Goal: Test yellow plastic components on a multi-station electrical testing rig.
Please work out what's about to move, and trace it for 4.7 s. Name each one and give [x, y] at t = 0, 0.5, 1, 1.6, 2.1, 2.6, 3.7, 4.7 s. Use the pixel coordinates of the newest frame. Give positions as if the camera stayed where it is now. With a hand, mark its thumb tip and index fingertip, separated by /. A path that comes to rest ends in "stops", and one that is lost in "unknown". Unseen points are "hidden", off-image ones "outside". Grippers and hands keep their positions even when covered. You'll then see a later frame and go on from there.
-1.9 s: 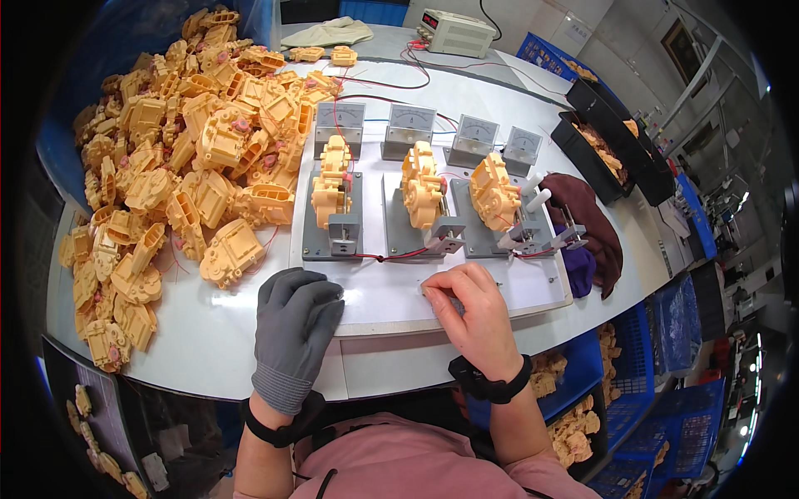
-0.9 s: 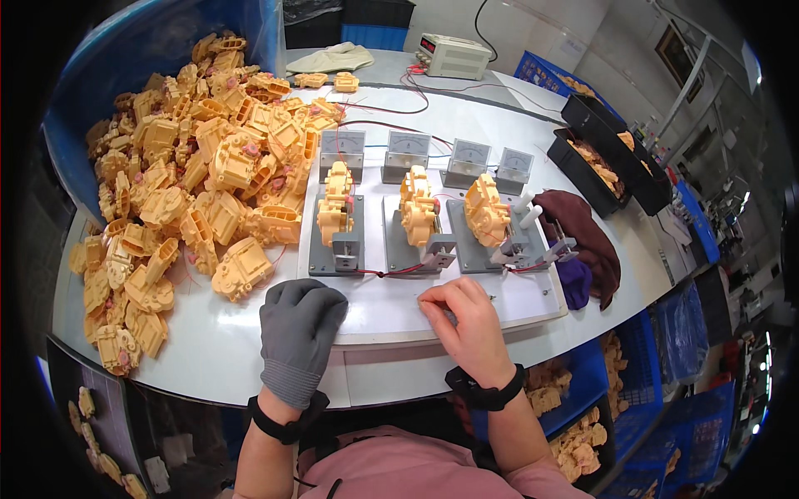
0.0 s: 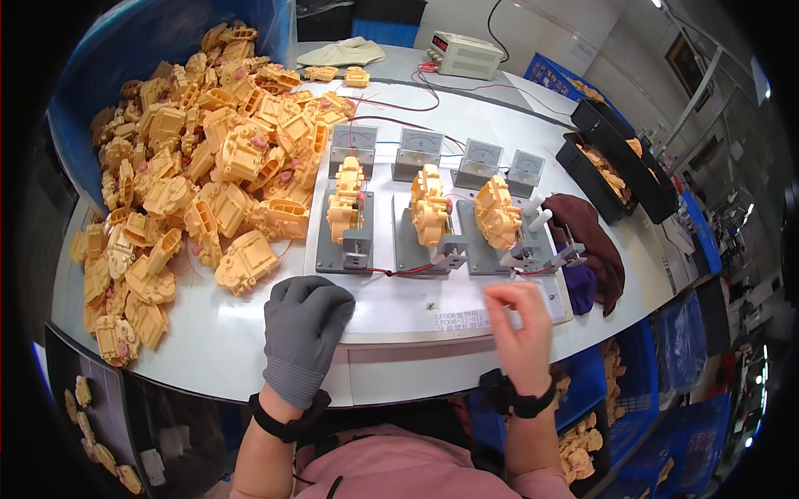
right hand: [484, 305]/[488, 291] [504, 304]/[503, 297] [506, 304]/[503, 297] [505, 302]/[504, 297] [505, 301]/[504, 296] [505, 301]/[504, 295] [504, 304]/[502, 296] [497, 278]/[514, 255]

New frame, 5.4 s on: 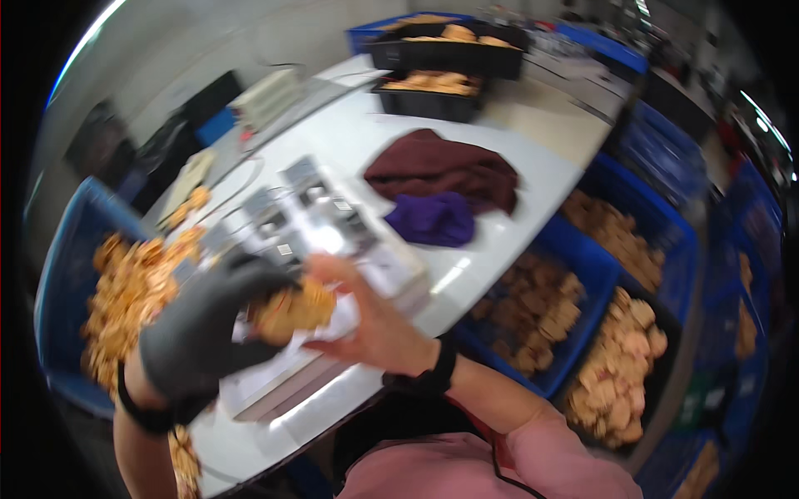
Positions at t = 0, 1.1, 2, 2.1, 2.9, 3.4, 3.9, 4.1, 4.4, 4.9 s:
left hand: [280, 347]/[294, 290] [239, 393]/[222, 375] [253, 399]/[242, 384] [252, 400]/[242, 385] [249, 393]/[242, 387] [251, 391]/[246, 386] [249, 390]/[245, 384] stops
right hand: [310, 341]/[310, 277] [339, 351]/[335, 340] [295, 352]/[293, 346] [294, 352]/[293, 346] [288, 357]/[287, 350] stops

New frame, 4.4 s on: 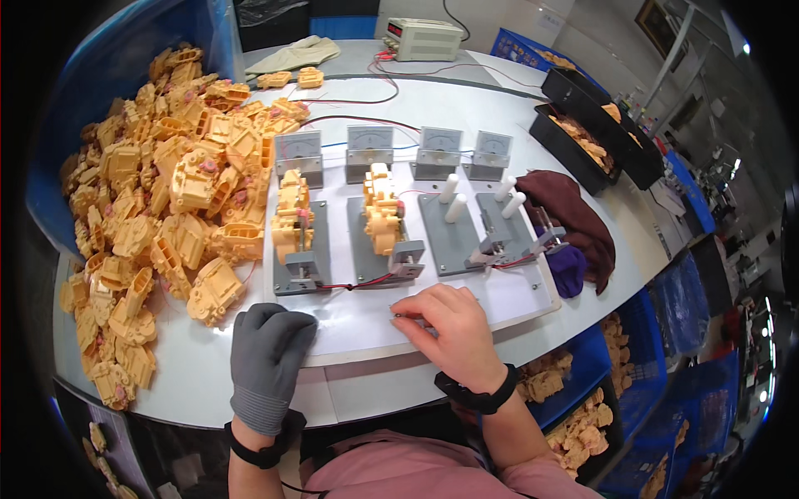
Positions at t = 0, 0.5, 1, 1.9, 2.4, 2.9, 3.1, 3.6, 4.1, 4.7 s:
left hand: [303, 334]/[301, 327] [304, 331]/[300, 325] [305, 329]/[301, 323] [310, 333]/[306, 327] [311, 333]/[306, 326] [298, 333]/[296, 326] [295, 328]/[293, 321] [294, 327]/[292, 320] [289, 317]/[292, 313] [310, 179]/[279, 171]
right hand: [401, 321]/[404, 314] [395, 322]/[398, 313] [397, 322]/[400, 315] [403, 320]/[404, 313] [403, 322]/[405, 314] [395, 318]/[399, 310] [392, 319]/[396, 311] [382, 338]/[382, 321] [297, 330]/[301, 271] [297, 324]/[299, 271]

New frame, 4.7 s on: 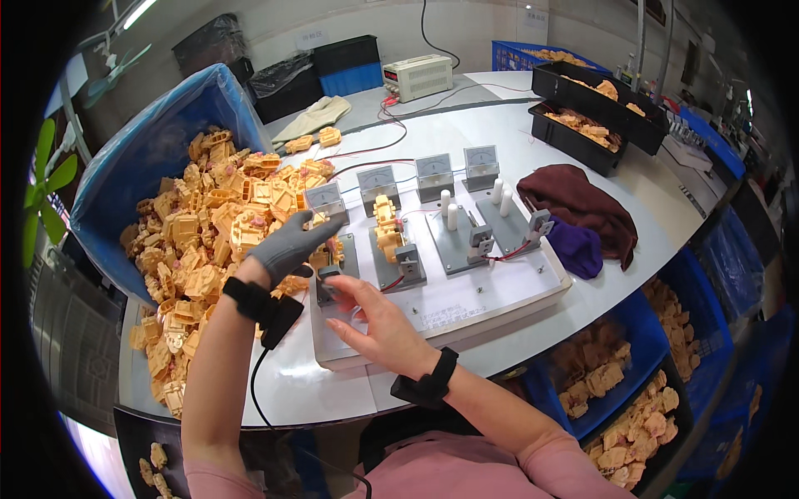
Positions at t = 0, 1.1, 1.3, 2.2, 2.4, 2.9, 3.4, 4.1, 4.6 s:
yellow plastic gearbox component: [323, 243] [524, 389] [624, 443] hidden hidden hidden hidden hidden hidden
left hand: [332, 218]/[313, 217] [439, 409]/[461, 353] [340, 353]/[335, 316] [367, 375]/[353, 332] [362, 380]/[349, 338] [367, 365]/[351, 328] [363, 364]/[350, 329] [365, 375]/[352, 335] [370, 373]/[357, 334]
right hand: [334, 323]/[331, 283] [534, 409]/[518, 375] [617, 444]/[631, 441] [478, 296]/[479, 285] [470, 305]/[469, 289] [404, 314]/[409, 313] [403, 315]/[409, 310] [413, 319]/[416, 313] [418, 321]/[420, 314]

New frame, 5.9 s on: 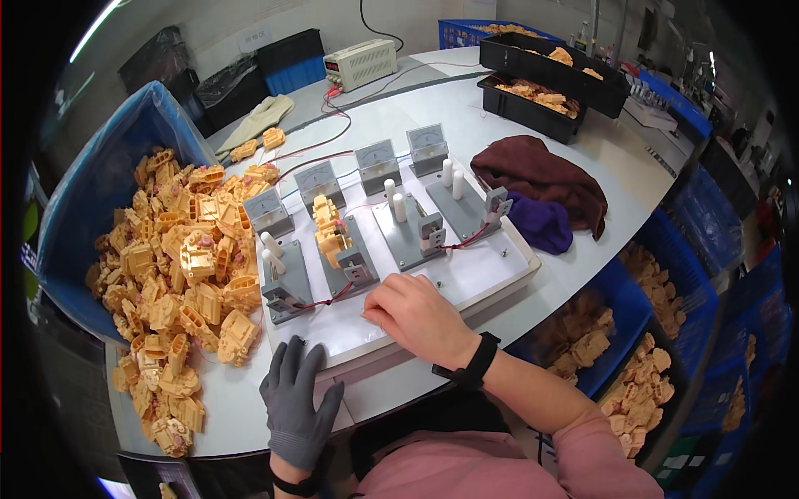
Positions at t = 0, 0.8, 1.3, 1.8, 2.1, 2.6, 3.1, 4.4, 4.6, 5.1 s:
yellow plastic gearbox component: hidden hidden hidden hidden hidden [615, 415] [615, 415] [618, 395] [597, 421] hidden
left hand: [333, 388]/[313, 347] [354, 228]/[341, 227] [193, 401]/[181, 366] [210, 429]/[181, 392] [449, 456]/[481, 418] [571, 360]/[603, 332] [523, 305]/[555, 284] [520, 289]/[551, 287] [518, 286]/[550, 284] [519, 283]/[553, 281]
right hand: [369, 315]/[373, 303] [365, 298]/[363, 269] [347, 314]/[342, 268] [397, 367]/[393, 341] [548, 415]/[555, 402] [561, 457]/[581, 445] [597, 420]/[617, 411] [597, 414]/[612, 396] [584, 437]/[594, 420] [638, 453]/[654, 447]

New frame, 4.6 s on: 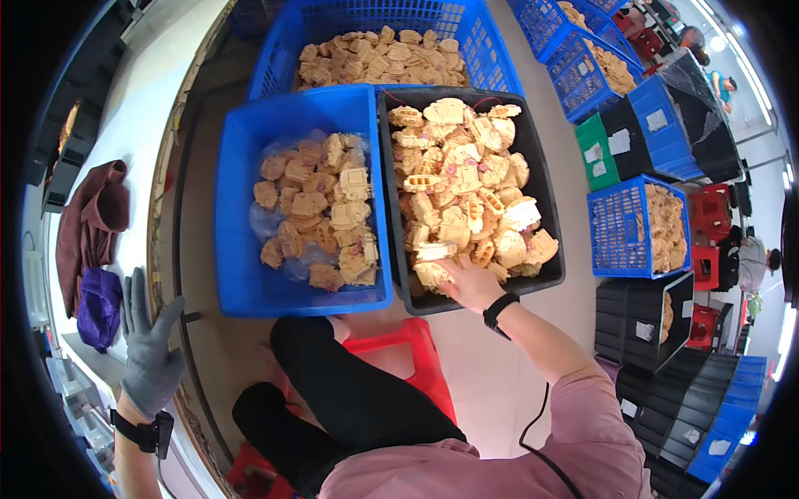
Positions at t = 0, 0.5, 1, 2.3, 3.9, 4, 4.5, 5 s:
yellow plastic gearbox component: [541, 247] [541, 247] [541, 247] [541, 247] [541, 247] [543, 257] [521, 262] hidden
right hand: [448, 283]/[437, 258] [543, 212]/[555, 191] [423, 201]/[428, 179] [521, 194]/[526, 176] [503, 265]/[509, 247] [510, 263]/[514, 245] [521, 260]/[523, 248] [474, 219]/[493, 195]

